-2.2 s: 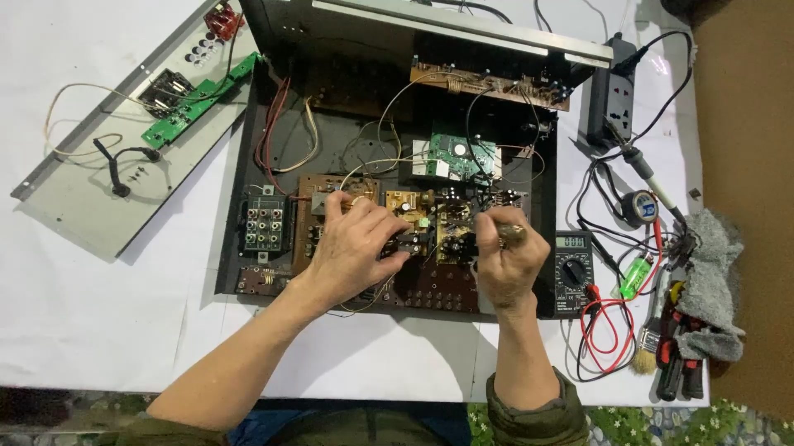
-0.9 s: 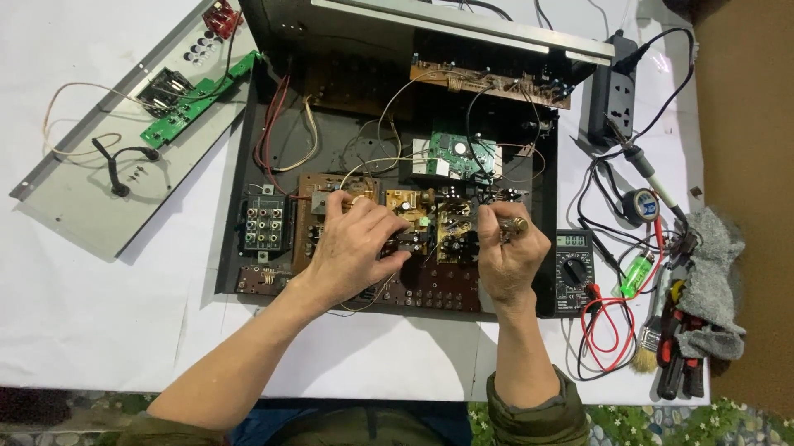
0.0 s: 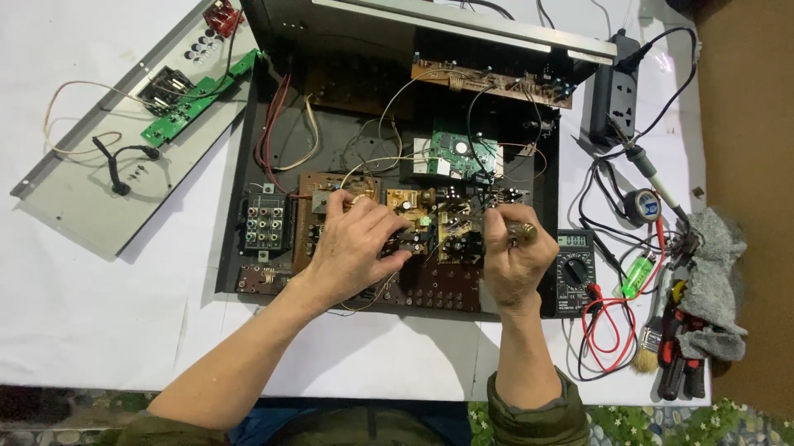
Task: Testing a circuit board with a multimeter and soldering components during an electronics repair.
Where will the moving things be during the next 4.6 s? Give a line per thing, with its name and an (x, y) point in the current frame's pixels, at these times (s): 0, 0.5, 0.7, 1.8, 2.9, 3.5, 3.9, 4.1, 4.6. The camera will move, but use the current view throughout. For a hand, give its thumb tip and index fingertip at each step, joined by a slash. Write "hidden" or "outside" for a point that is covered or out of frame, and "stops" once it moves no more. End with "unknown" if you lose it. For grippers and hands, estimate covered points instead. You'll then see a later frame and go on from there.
small screwdriver with translucent amber handle: (519, 233) (505, 228) (509, 230) (511, 234) (482, 233) (487, 235) (582, 233) (578, 217) (562, 211)
left hand: (405, 251)/(406, 227) (405, 251)/(405, 227) (404, 252)/(407, 226) (359, 229)/(348, 199) (359, 250)/(356, 210) (406, 254)/(405, 229) (410, 255)/(403, 231) (435, 256)/(434, 235) (454, 251)/(465, 239)
right hand: (492, 208)/(485, 221) (480, 205)/(479, 219) (483, 205)/(480, 218) (485, 213)/(477, 219) (461, 212)/(456, 210) (469, 215)/(460, 224) (561, 209)/(539, 219) (560, 201)/(542, 215) (545, 196)/(532, 213)

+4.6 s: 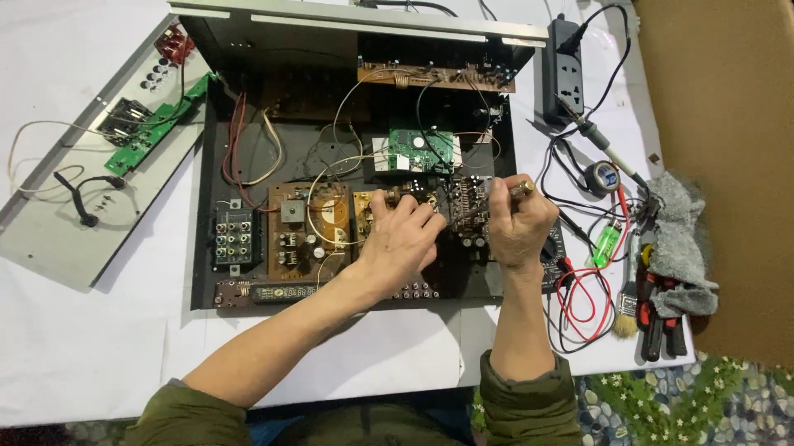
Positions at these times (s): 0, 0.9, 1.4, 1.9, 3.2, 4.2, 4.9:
small screwdriver with translucent amber handle: (519, 191) (515, 265) (520, 271) (520, 272) (510, 267) (487, 272) (510, 279)
left hand: (427, 243)/(434, 230) (437, 251)/(437, 223) stops
right hand: (500, 178)/(492, 196) (500, 240)/(491, 239) (504, 248)/(493, 246) (508, 248)/(495, 247) (498, 240)/(488, 241) (475, 244)/(473, 244) (499, 248)/(490, 250)

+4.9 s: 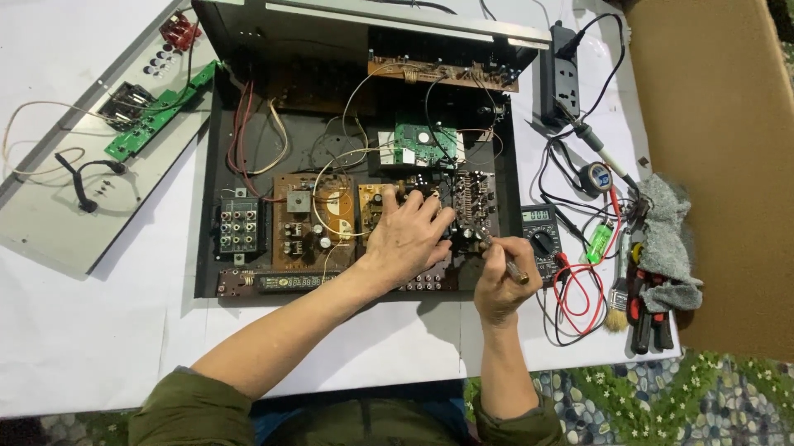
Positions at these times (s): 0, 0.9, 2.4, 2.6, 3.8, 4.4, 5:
small screwdriver with translucent amber handle: (512, 270) (505, 266) (524, 223) (526, 223) (478, 237) (481, 235) (475, 235)
right hand: (502, 240)/(492, 242) (495, 239)/(487, 243) (505, 200)/(496, 204) (504, 198)/(496, 203) (464, 217)/(463, 215) stops

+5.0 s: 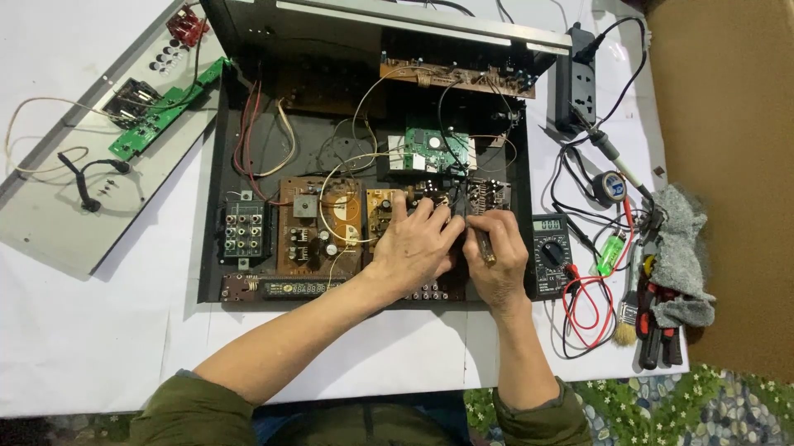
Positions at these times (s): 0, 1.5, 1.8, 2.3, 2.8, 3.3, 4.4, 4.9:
small screwdriver with translucent amber handle: (484, 247) (517, 250) (519, 253) (520, 254) (520, 252) (514, 207) (516, 203) (505, 212)
left hand: (442, 257)/(454, 223) (451, 250)/(452, 225) (451, 252)/(456, 221) (460, 260)/(469, 247) (460, 258)/(469, 247) (411, 198)/(411, 186) (414, 184)/(418, 169) (414, 181)/(417, 169)
right hand: (472, 226)/(471, 221) (502, 223)/(498, 222) (503, 224)/(499, 225) (506, 225)/(500, 224) (500, 226)/(497, 226) (484, 193)/(487, 181) (484, 180)/(485, 185) (480, 189)/(479, 194)

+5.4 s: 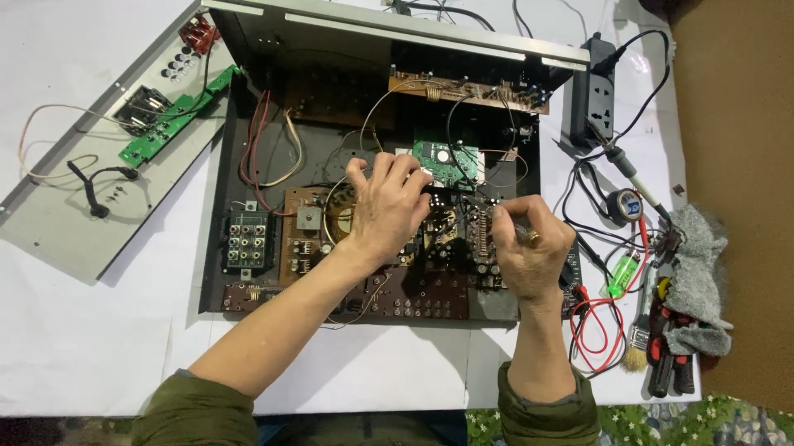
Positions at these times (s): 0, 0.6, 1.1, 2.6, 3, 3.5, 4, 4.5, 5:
small screwdriver with translucent amber handle: (525, 233) (531, 231) (504, 226) (487, 222) (486, 231) (489, 233) (501, 228) (489, 226) (496, 229)
left hand: (421, 195)/(424, 183) (421, 194)/(425, 183) (421, 196)/(426, 183) (421, 197)/(424, 172) (417, 196)/(420, 169) (417, 195)/(421, 172) (415, 190)/(418, 165) (410, 191)/(416, 171) (418, 192)/(427, 172)
right hand: (497, 208)/(496, 216) (503, 208)/(500, 216) (475, 207)/(476, 216) (466, 204)/(467, 208) (463, 210)/(463, 215) (461, 210)/(461, 215) (479, 206)/(477, 209) (465, 205)/(466, 204) (474, 206)/(473, 206)

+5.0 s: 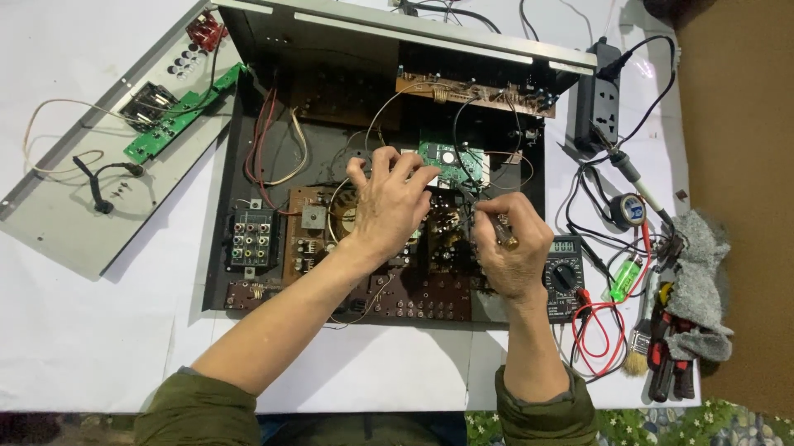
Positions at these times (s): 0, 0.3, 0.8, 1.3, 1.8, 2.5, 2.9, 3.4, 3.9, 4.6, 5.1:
small screwdriver with translucent amber handle: (501, 230) (503, 230) (495, 234) (500, 233) (500, 231) (515, 243) (490, 244) (481, 245) (477, 243) (482, 234) (464, 230)
left hand: (422, 192)/(433, 173) (426, 193)/(433, 174) (428, 194)/(433, 173) (427, 194)/(434, 174) (428, 195)/(433, 174) (426, 195)/(433, 175) (421, 200)/(432, 170) (401, 266)/(411, 246) (390, 266)/(405, 234) (387, 270)/(397, 229) (388, 268)/(398, 229)
right hand: (479, 207)/(479, 208) (482, 208)/(481, 210) (475, 214)/(475, 214) (482, 211)/(480, 212) (481, 210)/(479, 211) (477, 222)/(479, 239) (455, 222)/(463, 240) (442, 225)/(454, 242) (434, 226)/(449, 229) (449, 221)/(455, 227) (437, 226)/(442, 226)

